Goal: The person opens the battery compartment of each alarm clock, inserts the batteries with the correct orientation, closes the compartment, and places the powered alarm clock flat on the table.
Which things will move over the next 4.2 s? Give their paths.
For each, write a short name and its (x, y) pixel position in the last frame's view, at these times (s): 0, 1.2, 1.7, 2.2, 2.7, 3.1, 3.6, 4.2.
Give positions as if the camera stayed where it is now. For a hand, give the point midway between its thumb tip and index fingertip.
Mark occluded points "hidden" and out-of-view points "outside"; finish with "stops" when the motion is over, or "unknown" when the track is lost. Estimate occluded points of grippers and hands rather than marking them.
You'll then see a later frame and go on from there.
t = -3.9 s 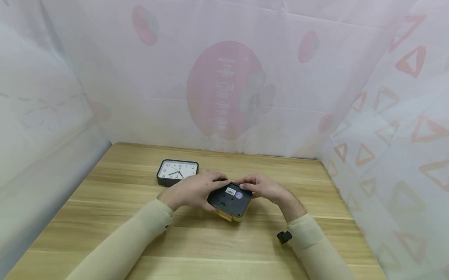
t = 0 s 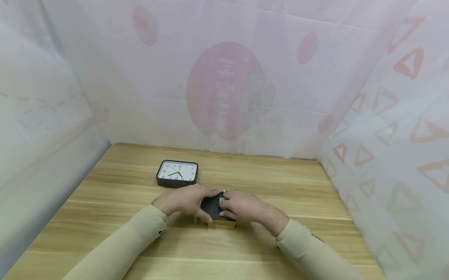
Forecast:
black battery cover: hidden (220, 209) (222, 206) (226, 194) (237, 186) (244, 183) (249, 184) (250, 187)
right hand: (217, 213) (216, 208) (215, 207) (223, 196) (232, 186) (240, 182) (245, 183) (245, 186)

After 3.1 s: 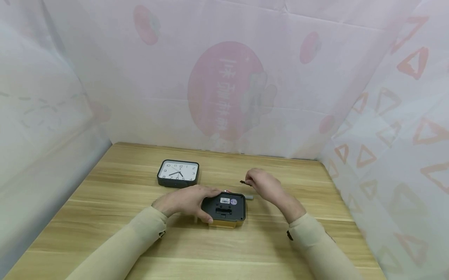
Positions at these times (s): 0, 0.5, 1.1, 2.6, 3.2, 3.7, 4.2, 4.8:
light gray battery: (248, 197) (248, 197) (248, 197) (246, 196) (247, 191) (243, 192) (238, 198) (232, 204)
right hand: (240, 183) (246, 183) (246, 187) (241, 197) (243, 192) (239, 194) (233, 198) (229, 203)

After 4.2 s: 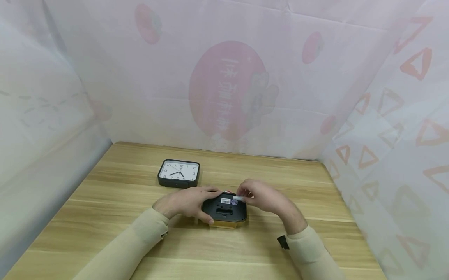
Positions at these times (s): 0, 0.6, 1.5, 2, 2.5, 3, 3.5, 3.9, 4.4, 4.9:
light gray battery: (239, 198) (233, 204) (228, 212) (226, 213) stops
right hand: (234, 198) (229, 204) (225, 212) (223, 212) (218, 213) (219, 213) (218, 214) (220, 211) (225, 211) (226, 213)

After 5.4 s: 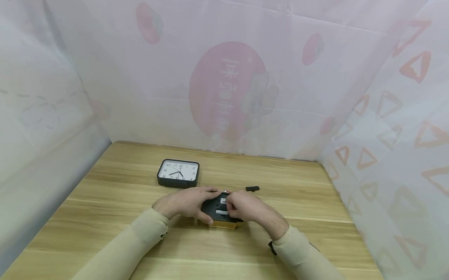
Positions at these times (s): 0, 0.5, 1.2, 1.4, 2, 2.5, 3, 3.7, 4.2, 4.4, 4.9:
right hand: (225, 213) (225, 213) (224, 209) (225, 203) (235, 191) (242, 187) (243, 189) (245, 187) (245, 185) stops

